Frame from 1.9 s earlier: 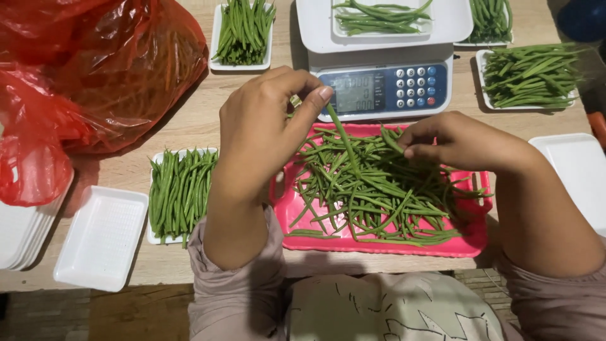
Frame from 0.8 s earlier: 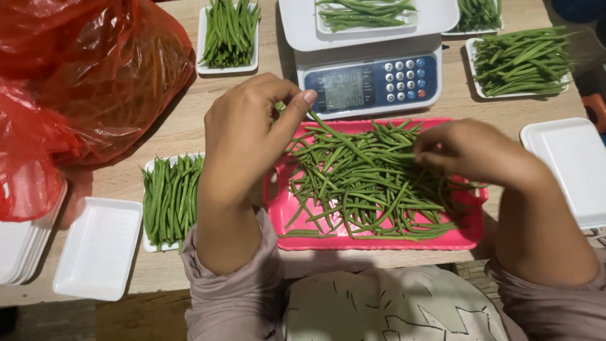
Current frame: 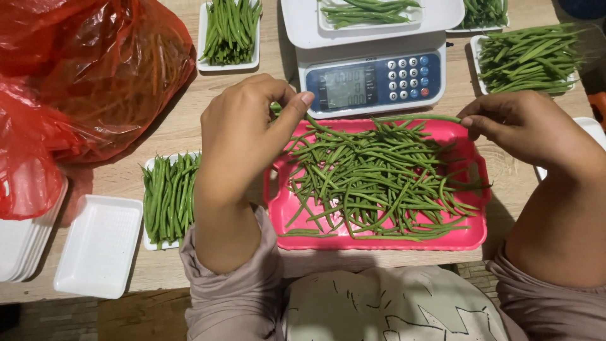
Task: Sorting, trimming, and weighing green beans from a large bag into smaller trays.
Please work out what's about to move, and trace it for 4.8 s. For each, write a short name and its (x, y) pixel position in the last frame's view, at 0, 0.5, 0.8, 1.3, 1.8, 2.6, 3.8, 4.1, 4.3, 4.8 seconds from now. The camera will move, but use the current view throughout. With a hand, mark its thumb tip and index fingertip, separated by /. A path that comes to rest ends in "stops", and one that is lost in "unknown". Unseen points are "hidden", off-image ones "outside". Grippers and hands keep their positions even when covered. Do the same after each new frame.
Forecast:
slightly curved green bean: (420, 117) (424, 107) (417, 124) (387, 122) (360, 119) outside hidden hidden hidden hidden
left hand: (308, 94)/(292, 119) (325, 105)/(314, 126) (356, 133)/(337, 120) (373, 124)/(383, 119) (354, 78)/(363, 69) (309, 61)/(304, 38) (358, 80)/(356, 75) (370, 99)/(372, 93) (365, 100)/(365, 94) (367, 94)/(367, 88)
right hand: (470, 119)/(460, 128) (472, 116)/(467, 126) (461, 125)/(452, 127) (402, 128)/(396, 107) (367, 141)/(361, 129) (384, 6)/outside (455, 136)/(445, 133) (482, 106)/(477, 101) (497, 102)/(496, 98) (460, 186)/(452, 164)

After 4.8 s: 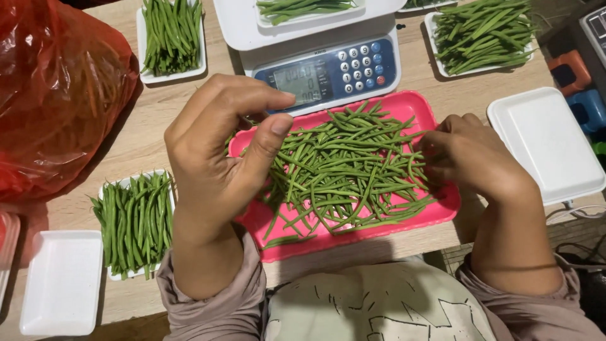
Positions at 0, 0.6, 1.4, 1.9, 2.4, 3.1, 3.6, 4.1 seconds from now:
wavy green bean: hidden hidden (338, 126) (339, 125) (317, 112) (302, 119) hidden hidden
left hand: (283, 112)/(286, 103) (294, 117)/(294, 109) (322, 149)/(324, 133) (300, 141)/(303, 133) (290, 128)/(290, 120) (265, 125)/(270, 122) (285, 139)/(284, 137) (312, 147)/(311, 145)
right hand: (431, 173)/(421, 151) (426, 157)/(425, 147) (352, 128)/(346, 120) (372, 109)/(364, 102) (367, 151)/(349, 137) (375, 129)/(371, 132) (381, 141)/(380, 143) (372, 126)/(371, 124)

